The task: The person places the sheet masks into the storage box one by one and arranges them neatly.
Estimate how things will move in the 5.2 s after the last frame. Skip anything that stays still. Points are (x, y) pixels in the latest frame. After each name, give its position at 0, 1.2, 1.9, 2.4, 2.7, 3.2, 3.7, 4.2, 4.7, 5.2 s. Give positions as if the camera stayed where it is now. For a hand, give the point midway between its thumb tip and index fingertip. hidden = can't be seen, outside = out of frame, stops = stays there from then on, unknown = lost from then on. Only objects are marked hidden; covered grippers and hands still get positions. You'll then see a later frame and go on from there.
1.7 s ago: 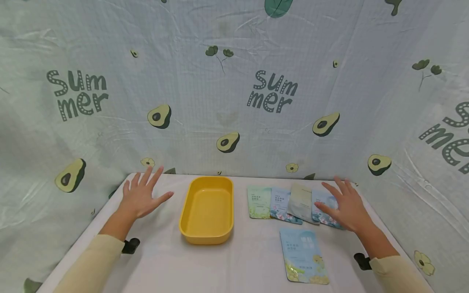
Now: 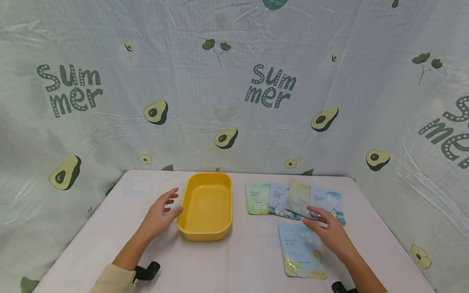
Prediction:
left hand: (177, 197) (180, 206) stops
right hand: (302, 213) (299, 232) (300, 232) (300, 232) (301, 232) (301, 233) (301, 234) (301, 234) (299, 234) (296, 236)

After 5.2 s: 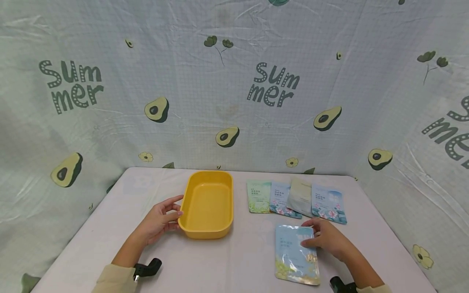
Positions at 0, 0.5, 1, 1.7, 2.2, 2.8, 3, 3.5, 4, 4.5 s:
light blue sheet mask packet with yellow flowers: (296, 254) (289, 254) (282, 251) (271, 242) (264, 234) (255, 224) (252, 221) (239, 216) (226, 211) (217, 206)
right hand: (298, 235) (291, 235) (284, 231) (274, 220) (269, 214) (261, 205) (257, 203) (246, 198) (234, 192) (225, 187)

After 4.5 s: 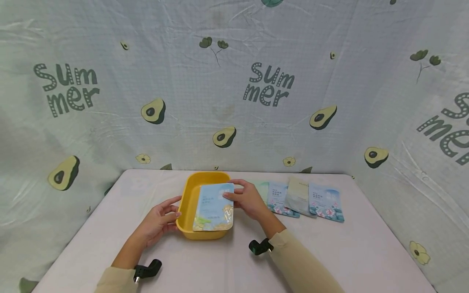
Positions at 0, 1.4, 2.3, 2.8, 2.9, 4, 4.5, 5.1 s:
light blue sheet mask packet with yellow flowers: (215, 207) (208, 208) (206, 213) stops
right hand: (222, 188) (212, 192) (218, 192) (227, 194) (230, 195) (265, 197) (294, 194) (319, 192)

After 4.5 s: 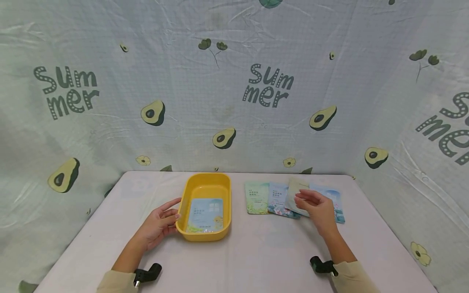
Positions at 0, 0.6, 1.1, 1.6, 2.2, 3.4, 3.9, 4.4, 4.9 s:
right hand: (294, 195) (319, 192) (333, 191) (338, 192) (335, 193) (330, 194) stops

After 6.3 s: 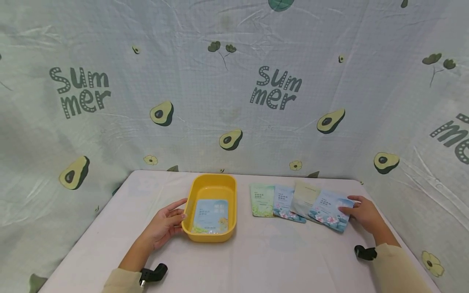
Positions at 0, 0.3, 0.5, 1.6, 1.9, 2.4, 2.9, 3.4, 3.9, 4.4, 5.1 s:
blue sheet mask packet with pink flowers: (331, 211) (332, 211) (331, 211) (318, 217) (314, 221) (307, 221) (299, 220) (289, 217) (279, 215) (270, 212) (256, 209)
right hand: (341, 203) (342, 203) (341, 202) (327, 207) (323, 208) (316, 207) (308, 204) (298, 201) (288, 198) (279, 195) (265, 192)

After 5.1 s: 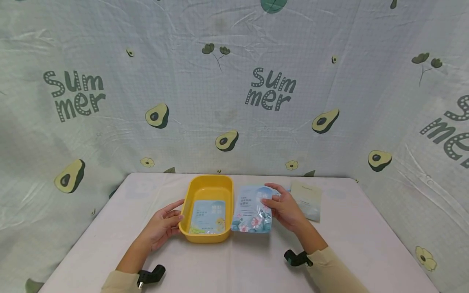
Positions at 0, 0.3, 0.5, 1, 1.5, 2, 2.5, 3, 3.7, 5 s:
blue sheet mask packet with pink flowers: (253, 209) (245, 209) (240, 208) (230, 208) (222, 208) (216, 207) (215, 210) (214, 212) (213, 213) (211, 216)
right hand: (261, 191) (253, 191) (249, 190) (237, 190) (229, 189) (221, 189) (217, 192) (220, 193) (222, 196) (249, 195)

